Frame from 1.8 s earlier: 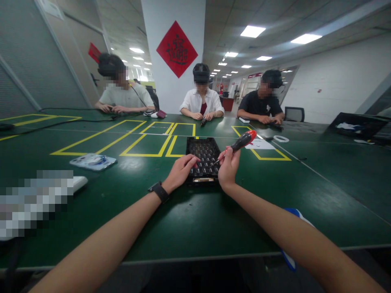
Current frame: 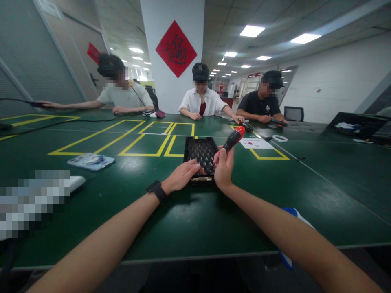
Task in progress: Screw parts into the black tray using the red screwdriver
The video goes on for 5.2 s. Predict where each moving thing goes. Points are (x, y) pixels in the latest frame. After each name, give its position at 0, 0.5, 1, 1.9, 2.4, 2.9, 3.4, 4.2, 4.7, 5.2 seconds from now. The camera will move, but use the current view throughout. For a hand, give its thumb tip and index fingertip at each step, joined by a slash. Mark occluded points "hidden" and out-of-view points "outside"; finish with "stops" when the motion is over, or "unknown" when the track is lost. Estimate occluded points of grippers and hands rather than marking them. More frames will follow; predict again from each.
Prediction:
red and black screwdriver: (228, 146) (231, 146) (231, 146) (232, 144) (225, 143) (218, 141) stops
left hand: (199, 165)/(205, 174) (199, 165)/(205, 172) (200, 166)/(206, 172) (184, 161)/(183, 148) (205, 166)/(204, 165) (207, 167)/(208, 169) (208, 168)/(208, 169) (209, 171)/(205, 170) (208, 171)/(205, 166) (208, 170)/(207, 169)
right hand: (225, 150)/(220, 149) (228, 149)/(223, 148) (228, 149)/(223, 149) (228, 142)/(226, 146) (219, 146)/(219, 145) (217, 150)/(212, 145) stops

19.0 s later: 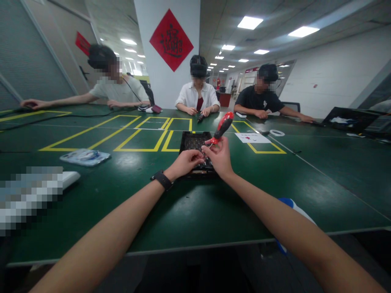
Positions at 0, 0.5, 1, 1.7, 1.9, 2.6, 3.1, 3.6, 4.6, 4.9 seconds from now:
red and black screwdriver: (218, 136) (222, 143) (218, 146) (227, 144) (231, 144) (226, 142) stops
left hand: (205, 161)/(204, 162) (192, 145)/(195, 143) (190, 146)/(192, 143) (200, 154)/(199, 152) (200, 155)/(200, 151) (197, 156)/(196, 155) (195, 155)/(196, 156) (195, 155)/(197, 154) (201, 157)/(197, 148) (199, 157)/(198, 149)
right hand: (207, 146)/(215, 139) (216, 143)/(217, 140) (211, 148)/(212, 148) (227, 140)/(226, 146) (234, 138)/(229, 143) (227, 136)/(225, 141) stops

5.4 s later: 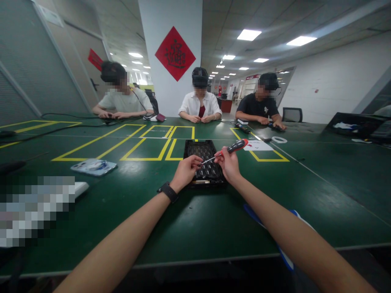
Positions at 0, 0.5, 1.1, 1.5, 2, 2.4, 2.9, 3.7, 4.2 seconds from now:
left hand: (197, 168)/(203, 162) (197, 168)/(204, 162) (197, 170)/(207, 163) (204, 163)/(205, 173) (209, 168)/(208, 179) (208, 168)/(207, 179) (209, 167)/(207, 179) (208, 165)/(207, 177) (214, 177)/(210, 175)
right hand: (225, 148)/(224, 150) (216, 153)/(214, 153) (213, 156)/(215, 153) (222, 152)/(222, 154) (217, 154)/(218, 155) stops

